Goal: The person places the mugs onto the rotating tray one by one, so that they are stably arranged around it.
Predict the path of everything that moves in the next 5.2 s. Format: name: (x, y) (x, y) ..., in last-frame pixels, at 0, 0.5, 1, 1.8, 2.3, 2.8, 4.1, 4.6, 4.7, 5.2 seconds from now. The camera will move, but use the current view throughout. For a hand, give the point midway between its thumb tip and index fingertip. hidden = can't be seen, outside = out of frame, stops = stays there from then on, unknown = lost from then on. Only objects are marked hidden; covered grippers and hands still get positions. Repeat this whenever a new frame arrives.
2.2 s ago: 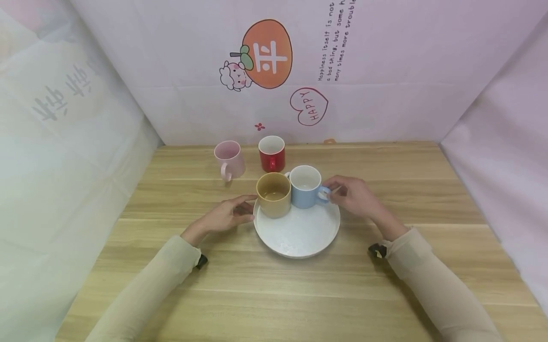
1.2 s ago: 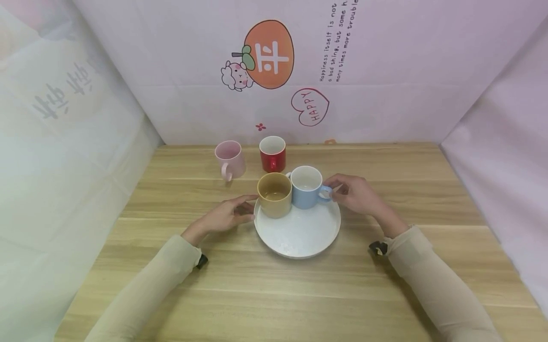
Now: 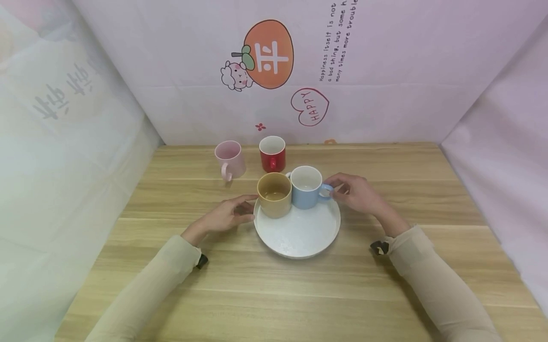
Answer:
left hand: (262, 207) (260, 207) (254, 202) (239, 189) (229, 182) (225, 175) (228, 170) (226, 169) stops
right hand: (334, 189) (336, 190) (339, 191) (342, 197) (341, 200) (340, 201) (339, 204) stops

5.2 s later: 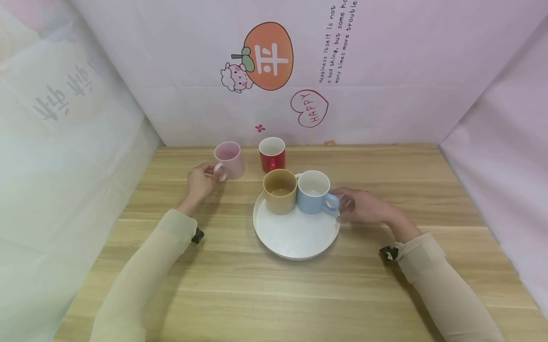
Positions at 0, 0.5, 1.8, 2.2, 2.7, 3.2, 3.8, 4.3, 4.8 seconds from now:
pink mug: (230, 161) (229, 160) (231, 164) (231, 166) (232, 168) (232, 171) (236, 175) (238, 180) (245, 186)
left hand: (224, 169) (224, 169) (222, 171) (222, 173) (222, 176) (221, 181) (223, 186) (224, 191) (229, 198)

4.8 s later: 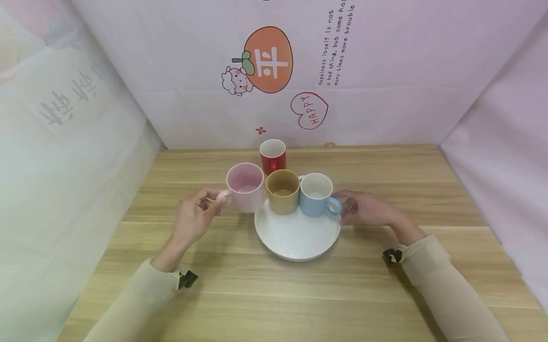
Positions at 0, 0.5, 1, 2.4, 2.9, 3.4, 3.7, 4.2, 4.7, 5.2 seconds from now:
pink mug: (247, 187) (258, 194) (272, 202) (306, 216) (315, 222) (318, 222) stops
left hand: (231, 199) (241, 205) (253, 212) (289, 224) (297, 228) (302, 228) (305, 229) (304, 229) (303, 232) (298, 235)

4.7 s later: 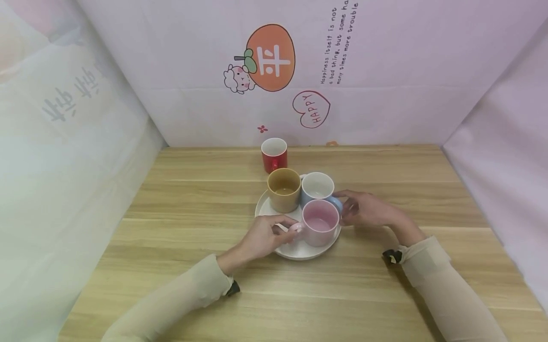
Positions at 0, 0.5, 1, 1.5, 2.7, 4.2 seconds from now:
left hand: (304, 231) (299, 234) (304, 238) (311, 245) (286, 220) (252, 183)

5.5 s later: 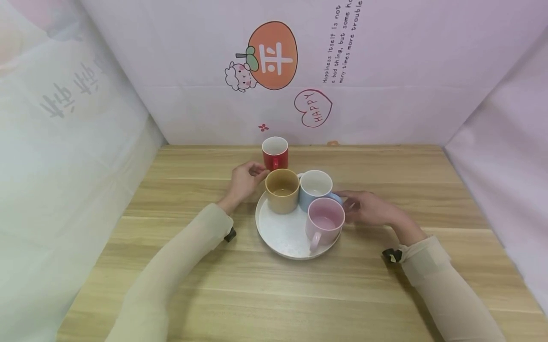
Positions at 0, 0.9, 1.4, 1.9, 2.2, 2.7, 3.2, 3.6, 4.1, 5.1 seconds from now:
left hand: (273, 170) (278, 168) (274, 166) (274, 165) (266, 162) (264, 162) (264, 161) (263, 161) (265, 160) (260, 161)

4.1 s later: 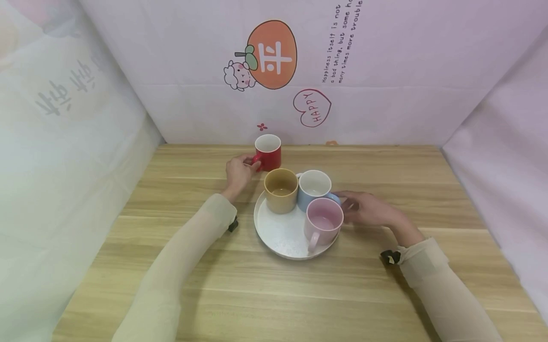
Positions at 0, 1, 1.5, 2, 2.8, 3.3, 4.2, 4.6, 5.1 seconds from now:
red mug with white interior: (268, 152) (267, 155) (262, 154) (258, 156) (251, 159) (248, 164) (242, 173) (243, 179) (246, 188)
left hand: (264, 160) (259, 161) (253, 161) (249, 163) (241, 168) (236, 174) (229, 184) (228, 190) (230, 198)

